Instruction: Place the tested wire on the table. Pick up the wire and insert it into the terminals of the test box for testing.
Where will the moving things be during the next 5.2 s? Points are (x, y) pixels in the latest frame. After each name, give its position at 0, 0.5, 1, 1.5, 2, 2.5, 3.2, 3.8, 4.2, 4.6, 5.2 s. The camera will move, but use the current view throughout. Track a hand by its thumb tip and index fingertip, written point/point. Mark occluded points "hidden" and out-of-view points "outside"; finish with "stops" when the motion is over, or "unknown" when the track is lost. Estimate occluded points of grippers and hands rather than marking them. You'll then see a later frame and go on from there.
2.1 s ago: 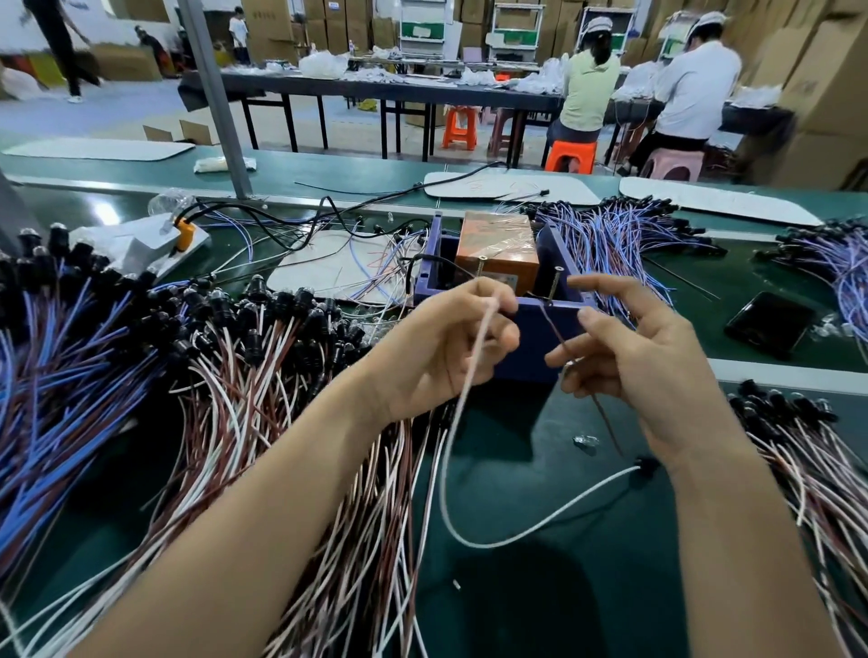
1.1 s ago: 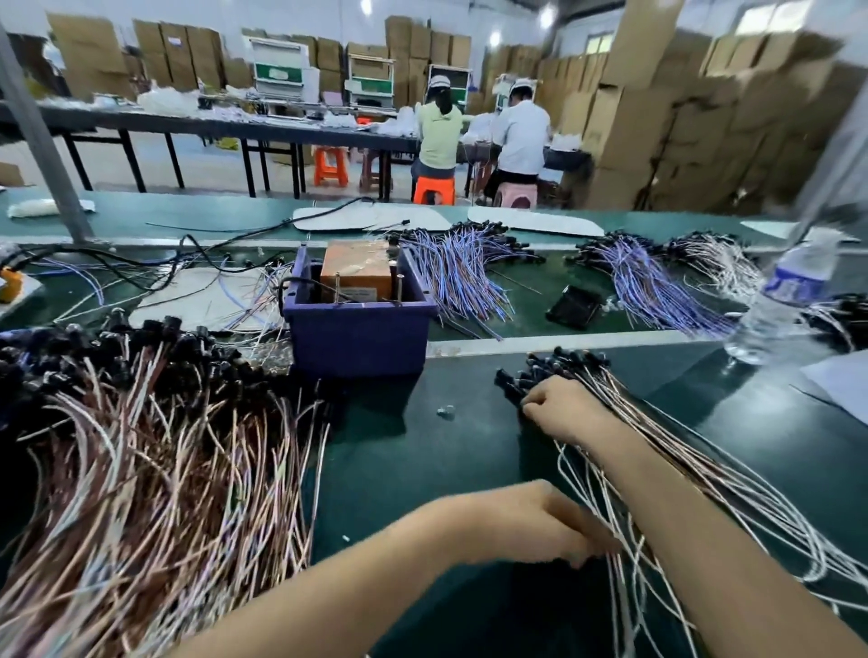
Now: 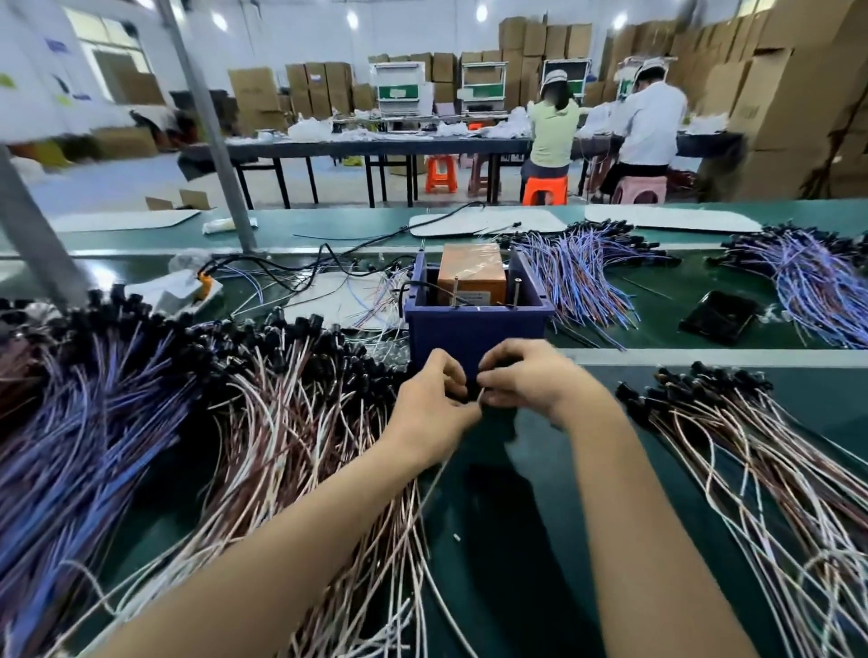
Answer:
white and brown wire with black bulb socket: (445, 464) (548, 336) (530, 431) (521, 458) (610, 479) (555, 452) (554, 416) (549, 421) (560, 429) (536, 352) (565, 352)
left hand: (473, 407)/(462, 387) (471, 319)/(508, 302) (504, 318)/(510, 340) (484, 409)/(495, 406) (517, 461)/(506, 450) (564, 458)/(616, 453) (565, 472)/(557, 443) (542, 450)/(548, 414) (570, 449)/(559, 440) (579, 386)/(597, 398) (530, 274)/(577, 303)
right hand: (478, 382)/(481, 370) (616, 362)/(628, 356) (556, 301)/(548, 319) (550, 309)/(535, 296) (576, 327)/(554, 316) (622, 294)/(636, 289) (678, 313)/(689, 309) (674, 312)/(684, 308) (668, 316)/(678, 312) (641, 322)/(624, 320) (590, 310)/(578, 317)

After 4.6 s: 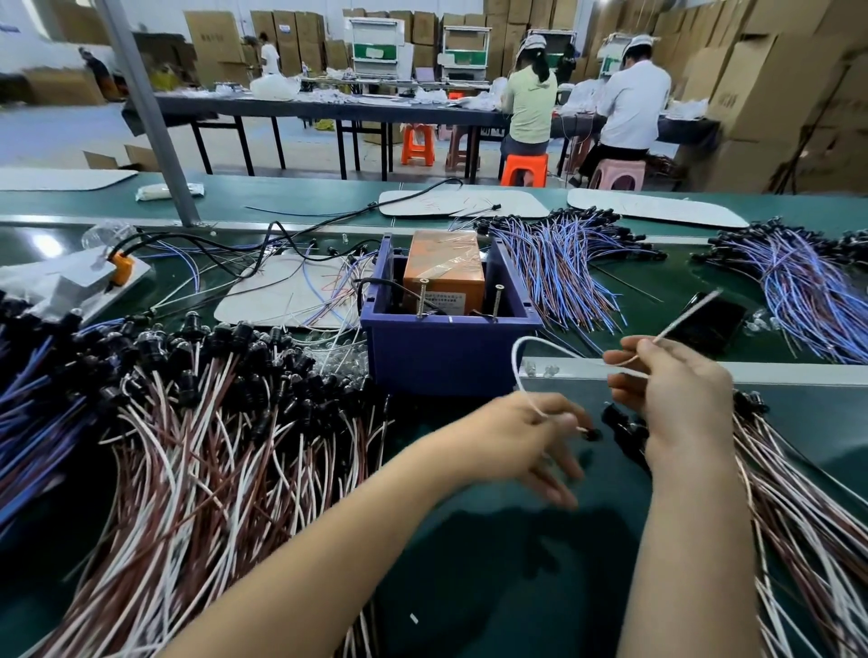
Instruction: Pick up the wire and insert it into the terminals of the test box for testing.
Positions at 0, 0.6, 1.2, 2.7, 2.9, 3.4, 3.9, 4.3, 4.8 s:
white and brown wire with black bulb socket: (518, 373) (552, 380) (493, 401) (424, 428) (423, 429) (420, 424) (419, 427) (416, 427) (476, 460)
left hand: (568, 419)/(587, 432) (517, 286)/(575, 327) (463, 254)/(491, 251) (421, 334)/(433, 356) (422, 334)/(432, 358) (423, 332)/(433, 360) (423, 332)/(433, 360) (425, 330)/(434, 357) (560, 353)/(561, 380)
right hand: (641, 342)/(624, 342) (584, 326)/(570, 336) (609, 337)/(588, 338) (530, 336)/(520, 344) (528, 336)/(518, 344) (505, 339)/(498, 351) (508, 352)/(506, 362) (509, 348)/(503, 358) (625, 215)/(616, 203)

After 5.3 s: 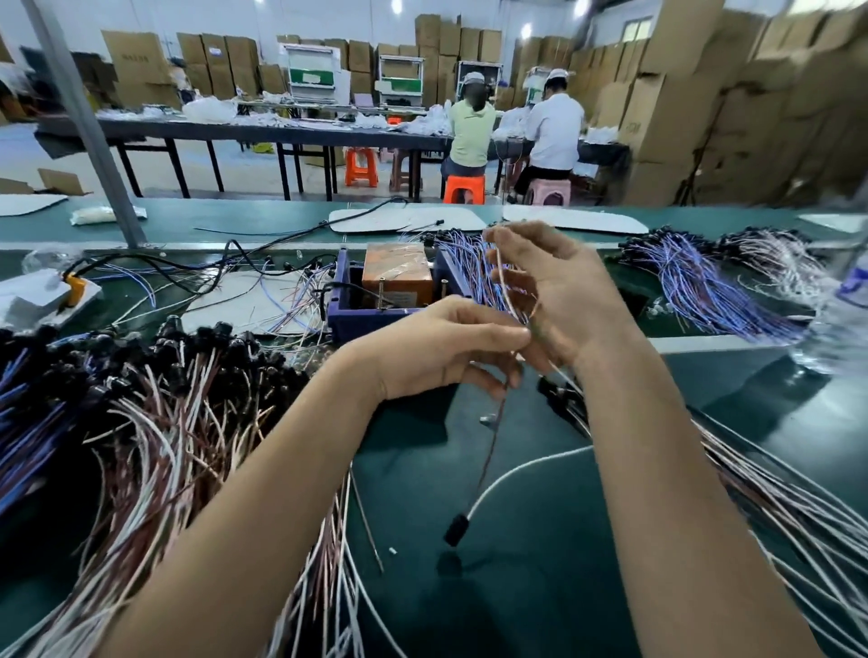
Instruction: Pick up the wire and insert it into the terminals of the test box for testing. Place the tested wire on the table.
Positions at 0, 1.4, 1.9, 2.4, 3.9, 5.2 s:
white and brown wire with black bulb socket: (542, 460) (589, 290) (582, 465) (527, 532) (527, 532) hidden
white and brown wire with black bulb socket: hidden hidden hidden hidden (460, 299) (418, 453)
left hand: (525, 338)/(550, 360) (432, 238)/(464, 254) unknown
right hand: (490, 230)/(485, 235) (584, 421)/(568, 417) (622, 395)/(605, 380) (547, 358)/(531, 351) (515, 356)/(520, 340) (458, 383)/(462, 391)

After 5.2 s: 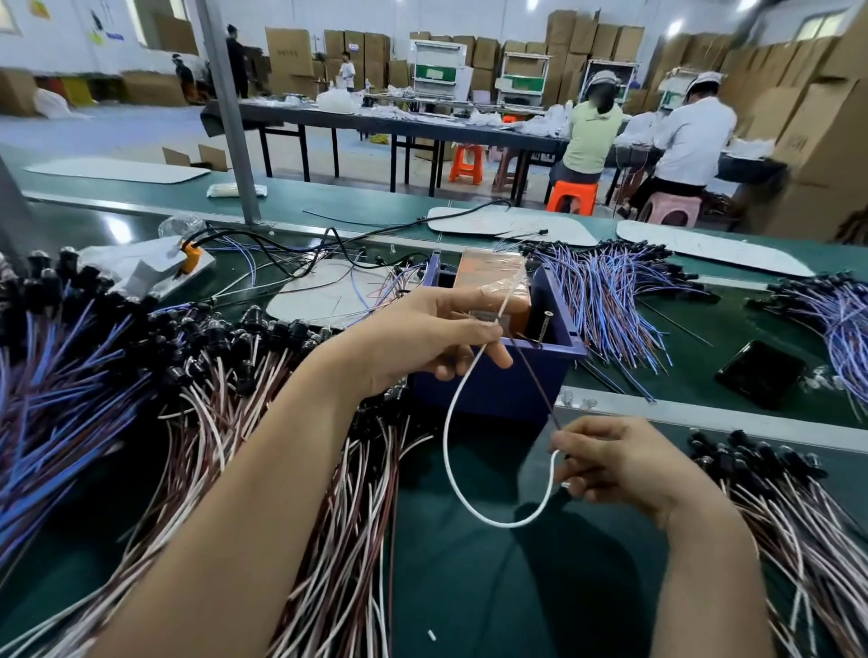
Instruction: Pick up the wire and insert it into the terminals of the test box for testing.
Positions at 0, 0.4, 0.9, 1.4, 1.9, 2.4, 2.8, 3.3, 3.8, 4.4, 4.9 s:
white and brown wire with black bulb socket: (481, 518) (467, 522) (486, 524) (481, 540) (480, 543) (477, 552) (479, 563) (480, 566) (480, 566) (480, 569) (482, 573)
left hand: (501, 332)/(528, 309) (520, 319)/(539, 326) (500, 333)/(510, 326) (463, 352)/(466, 368) (455, 348)/(457, 368) (454, 356)/(447, 383) (446, 366)/(443, 392) (448, 365)/(443, 394) (448, 361)/(445, 390) (446, 362)/(443, 392) (474, 363)/(472, 397)
right hand: (544, 438)/(547, 450) (529, 448)/(530, 462) (514, 347)/(513, 359) (541, 366)/(533, 382) (533, 367)/(523, 385) (533, 367)/(523, 384) (533, 367)/(522, 384) (532, 369)/(523, 385) (532, 371)/(523, 386) (531, 369)/(521, 386) (536, 354)/(523, 392)

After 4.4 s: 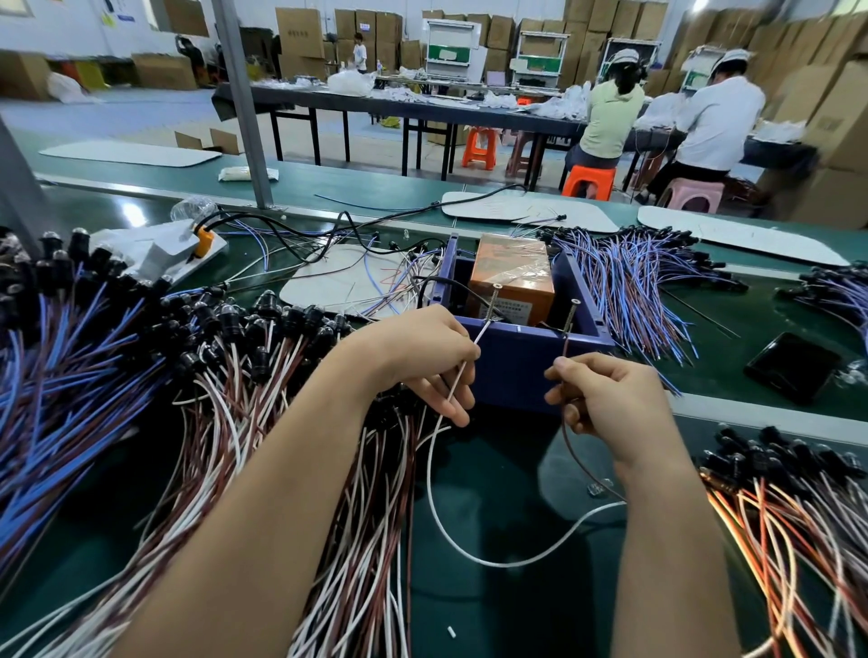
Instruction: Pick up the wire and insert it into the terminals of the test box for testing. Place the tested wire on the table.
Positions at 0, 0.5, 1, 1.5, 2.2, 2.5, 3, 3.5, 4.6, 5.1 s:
white and brown wire with black bulb socket: (502, 566) (506, 571) (505, 564) (740, 561) outside outside hidden hidden hidden hidden
white and brown wire with black bulb socket: hidden hidden hidden hidden hidden hidden hidden (534, 474) (580, 511) (513, 380)
left hand: (466, 351)/(463, 382) (497, 353)/(495, 388) (622, 426)/(582, 449) (734, 565)/(772, 608) outside outside (444, 455)/(440, 421) (497, 463)/(510, 478) (539, 426)/(566, 433) (527, 315)/(536, 347)
right hand: (555, 360)/(545, 377) (561, 344)/(547, 384) (649, 430)/(670, 474) (774, 414)/(807, 392) (713, 453)/(721, 424) (698, 463)/(710, 426) (587, 423)/(582, 421) (611, 388)/(607, 380) outside/(437, 608) (684, 292)/(635, 289)

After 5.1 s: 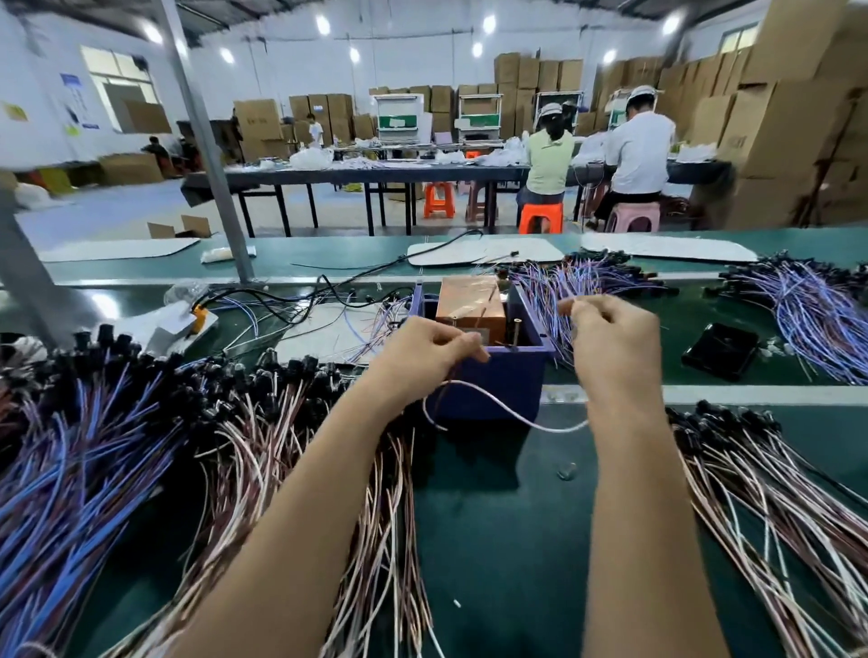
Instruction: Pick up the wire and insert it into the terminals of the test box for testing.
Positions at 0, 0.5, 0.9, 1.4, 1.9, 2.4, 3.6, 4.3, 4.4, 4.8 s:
white and brown wire with black bulb socket: (475, 388) (451, 429) (452, 431) (452, 430) (449, 438) (448, 424) (443, 436) stops
left hand: (478, 335)/(489, 359) (445, 365)/(458, 375) (455, 358)/(464, 385) (456, 353)/(467, 375) (456, 356)/(467, 376) (456, 348)/(468, 368) (461, 361)/(470, 381) (467, 358)/(473, 373) (460, 352)/(468, 371) (454, 358)/(464, 373)
right hand: (585, 301)/(552, 303) (532, 358)/(517, 369) (526, 363)/(513, 372) (528, 370)/(510, 374) (520, 364)/(501, 374) (527, 359)/(511, 365) (516, 365)/(500, 372) stops

